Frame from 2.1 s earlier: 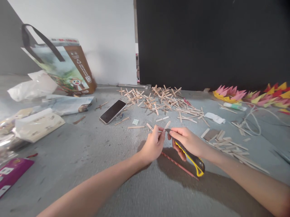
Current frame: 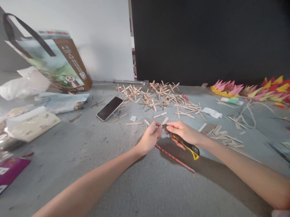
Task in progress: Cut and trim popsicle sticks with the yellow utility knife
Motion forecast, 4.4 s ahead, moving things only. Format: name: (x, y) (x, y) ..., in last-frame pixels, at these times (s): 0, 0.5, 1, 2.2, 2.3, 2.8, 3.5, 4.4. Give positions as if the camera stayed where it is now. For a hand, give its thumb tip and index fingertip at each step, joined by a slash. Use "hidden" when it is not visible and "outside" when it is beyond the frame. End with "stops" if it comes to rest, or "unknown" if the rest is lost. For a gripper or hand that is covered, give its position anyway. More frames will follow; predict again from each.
yellow and black utility knife: (184, 142) (175, 128) (173, 129) (179, 134) (178, 133) (178, 135) (179, 142) (174, 130)
long wooden popsicle stick: (163, 124) (162, 124) (163, 124) (157, 119) (157, 119) (157, 118) (151, 126) (164, 119)
left hand: (163, 126)/(162, 130) (163, 127)/(161, 128) (162, 131)/(163, 130) (158, 123)/(156, 126) (158, 122)/(156, 126) (158, 122)/(157, 125) (165, 131)/(169, 135) (162, 124)/(159, 133)
right hand: (166, 128)/(169, 134) (166, 126)/(162, 121) (165, 129)/(166, 131) (164, 124)/(168, 127) (165, 122)/(168, 123) (171, 119)/(167, 124) (167, 126)/(166, 133) (173, 132)/(165, 125)

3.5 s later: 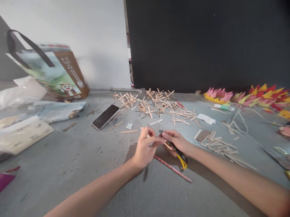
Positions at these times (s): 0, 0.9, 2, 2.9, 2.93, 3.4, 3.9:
yellow and black utility knife: (175, 150) (170, 138) stops
long wooden popsicle stick: (147, 134) (159, 127) (164, 130) stops
left hand: (161, 139)/(165, 143) (158, 132)/(155, 141) (161, 134)/(162, 140) (161, 135)/(163, 142) (161, 135)/(163, 142) (163, 136)/(163, 143) (163, 137)/(164, 145)
right hand: (162, 134)/(162, 141) (169, 139)/(160, 133) (168, 136)/(159, 134) (169, 136)/(161, 137) (169, 136)/(161, 137) (170, 135)/(160, 136) (170, 136)/(161, 138)

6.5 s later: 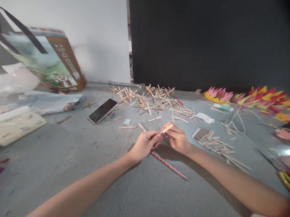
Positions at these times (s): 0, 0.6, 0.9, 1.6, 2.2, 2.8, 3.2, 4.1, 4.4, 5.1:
yellow and black utility knife: (169, 136) (170, 136) (169, 136) (167, 135) (166, 134) (167, 134) (167, 134) (171, 131) (172, 132) (173, 134)
long wooden popsicle stick: (166, 129) (166, 129) (165, 129) (163, 126) (160, 124) (158, 123) (156, 124) (159, 125) (162, 130) (160, 138)
left hand: (162, 134)/(161, 143) (162, 135)/(160, 144) (162, 135)/(159, 145) (161, 132)/(159, 142) (158, 129)/(158, 137) (157, 128)/(157, 131) (156, 129)/(154, 131) (157, 129)/(155, 134) (160, 133)/(157, 137) (159, 134)/(158, 143)
right hand: (169, 133)/(160, 137) (169, 134)/(160, 135) (168, 133)/(159, 134) (166, 134)/(156, 129) (165, 134)/(158, 126) (164, 134)/(158, 128) (164, 134)/(158, 128) (167, 132)/(165, 123) (166, 130)/(165, 127) (167, 131)/(166, 133)

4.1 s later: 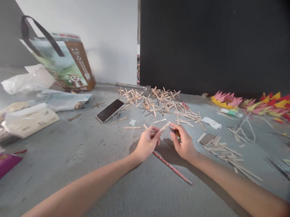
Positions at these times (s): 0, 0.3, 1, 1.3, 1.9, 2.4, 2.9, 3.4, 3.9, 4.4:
yellow and black utility knife: (176, 133) (177, 134) (178, 137) (180, 137) (179, 132) (178, 132) (177, 130) (178, 134) (176, 141) (177, 143)
long wooden popsicle stick: (164, 127) (167, 132) (165, 140) (167, 141) (164, 131) (164, 127) (163, 126) (162, 128) (159, 130) (159, 130)
short wooden popsicle stick: (146, 128) (146, 128) (146, 128) (146, 128) (146, 128) (150, 128) (151, 125) (154, 127) stops
left hand: (163, 131)/(160, 135) (165, 135)/(162, 139) (164, 136)/(163, 145) (164, 137)/(166, 140) (149, 128)/(149, 122) (154, 134)/(149, 129) (154, 133)/(151, 121) (155, 134)/(154, 121) (153, 133)/(154, 124) (153, 132)/(156, 123)
right hand: (172, 134)/(170, 126) (171, 133)/(170, 129) (172, 134)/(171, 136) (175, 133)/(174, 138) (174, 129)/(172, 131) (172, 128)/(170, 127) (173, 126)/(170, 126) (172, 130)/(168, 128) (170, 138)/(165, 134) (171, 140)/(165, 136)

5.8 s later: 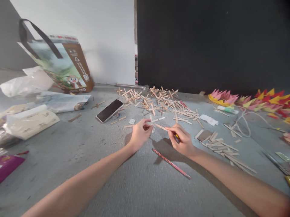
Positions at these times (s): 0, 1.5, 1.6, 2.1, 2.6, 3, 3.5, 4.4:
left hand: (153, 126)/(151, 122) (153, 128)/(155, 122) (153, 129)/(156, 122) (152, 131)/(156, 123) (152, 131)/(157, 121) (153, 132)/(157, 121) (152, 131)/(157, 120) (153, 129)/(155, 122)

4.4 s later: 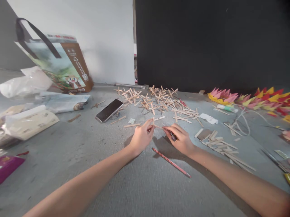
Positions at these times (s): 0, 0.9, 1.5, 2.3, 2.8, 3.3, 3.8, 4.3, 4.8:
yellow and black utility knife: (173, 136) (173, 136) (173, 139) (172, 140) (172, 138) (170, 138) (175, 131) stops
long wooden popsicle stick: (158, 127) (158, 126) (158, 129) (158, 130) (160, 132) (158, 130) (150, 123) stops
left hand: (153, 128)/(155, 121) (153, 127)/(154, 123) (154, 131)/(158, 126) (155, 132)/(158, 127) (155, 129)/(156, 128) (159, 127)/(154, 126) (153, 122)/(150, 121) (152, 122)/(151, 123) (151, 120)/(150, 122)
right hand: (167, 132)/(163, 130) (167, 132)/(164, 132) (165, 133)/(163, 137) (165, 135)/(161, 136) (164, 138)/(160, 135) (162, 139)/(163, 142) (161, 133)/(164, 132) (160, 119)/(160, 119) (161, 116)/(160, 116)

